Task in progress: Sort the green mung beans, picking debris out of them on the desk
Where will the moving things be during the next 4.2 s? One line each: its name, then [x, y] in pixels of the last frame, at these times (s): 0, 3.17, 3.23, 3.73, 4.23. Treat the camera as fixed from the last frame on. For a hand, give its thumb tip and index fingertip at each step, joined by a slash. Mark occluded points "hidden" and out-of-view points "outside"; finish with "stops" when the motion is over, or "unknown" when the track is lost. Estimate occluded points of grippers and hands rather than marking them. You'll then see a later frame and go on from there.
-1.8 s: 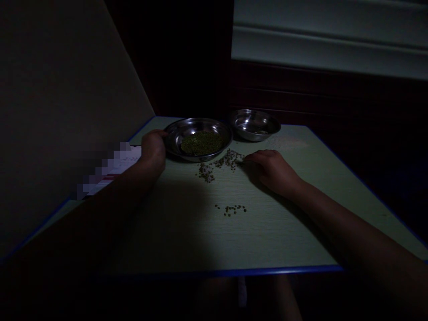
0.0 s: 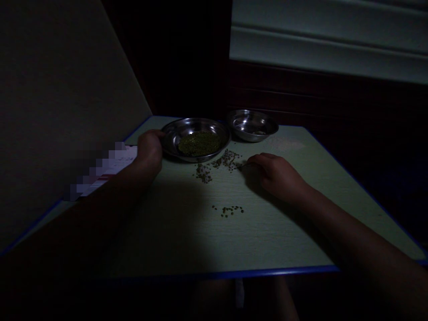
right hand: [258, 174]/[243, 166] [259, 168]/[244, 161] [260, 166]/[244, 159] [259, 164]/[244, 157] [257, 166]/[239, 159]

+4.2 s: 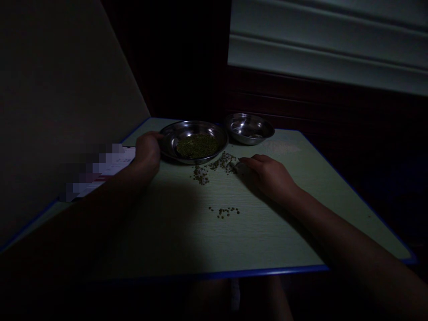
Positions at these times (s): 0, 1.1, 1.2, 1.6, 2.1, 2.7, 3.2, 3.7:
right hand: [253, 168]/[237, 161] [255, 176]/[238, 171] [254, 176]/[238, 171] [252, 177]/[237, 173] [249, 181]/[236, 177] [253, 175]/[234, 173] [254, 173]/[235, 173] [253, 177]/[234, 172]

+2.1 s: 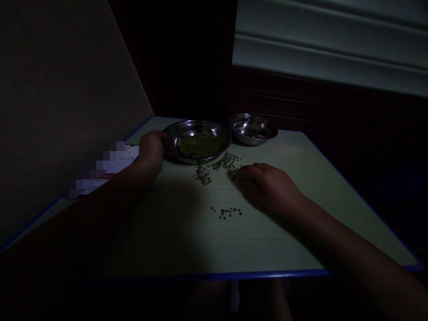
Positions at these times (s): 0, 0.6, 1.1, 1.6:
right hand: [251, 181]/[238, 177] [255, 175]/[236, 174] [256, 174]/[237, 173] [255, 178]/[236, 172]

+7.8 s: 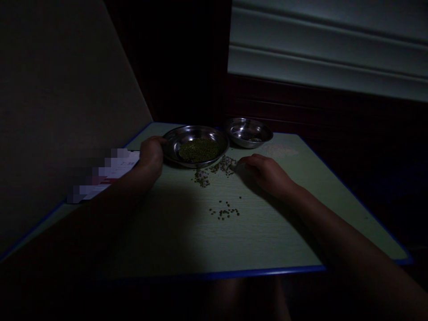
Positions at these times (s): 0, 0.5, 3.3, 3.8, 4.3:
small clear plastic spoon: [237, 167] [241, 165] [235, 174] [243, 176] [239, 176]
right hand: [250, 170]/[233, 166] [247, 165]/[236, 162] [247, 177]/[233, 181] [257, 178]/[243, 182] [253, 180]/[235, 180]

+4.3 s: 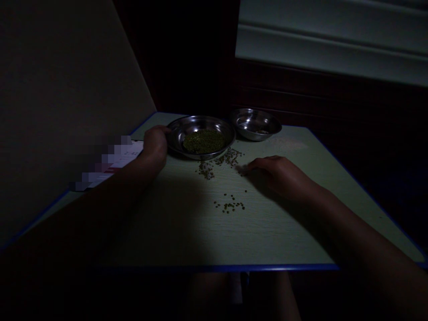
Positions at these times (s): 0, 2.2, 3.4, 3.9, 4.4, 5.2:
small clear plastic spoon: [244, 169] [254, 150] [243, 161] [247, 159] [247, 161] [253, 160]
right hand: [258, 174]/[240, 173] [265, 153]/[254, 144] [259, 171]/[240, 162] [264, 169]/[245, 158] [262, 170]/[246, 159] [263, 164]/[253, 155]

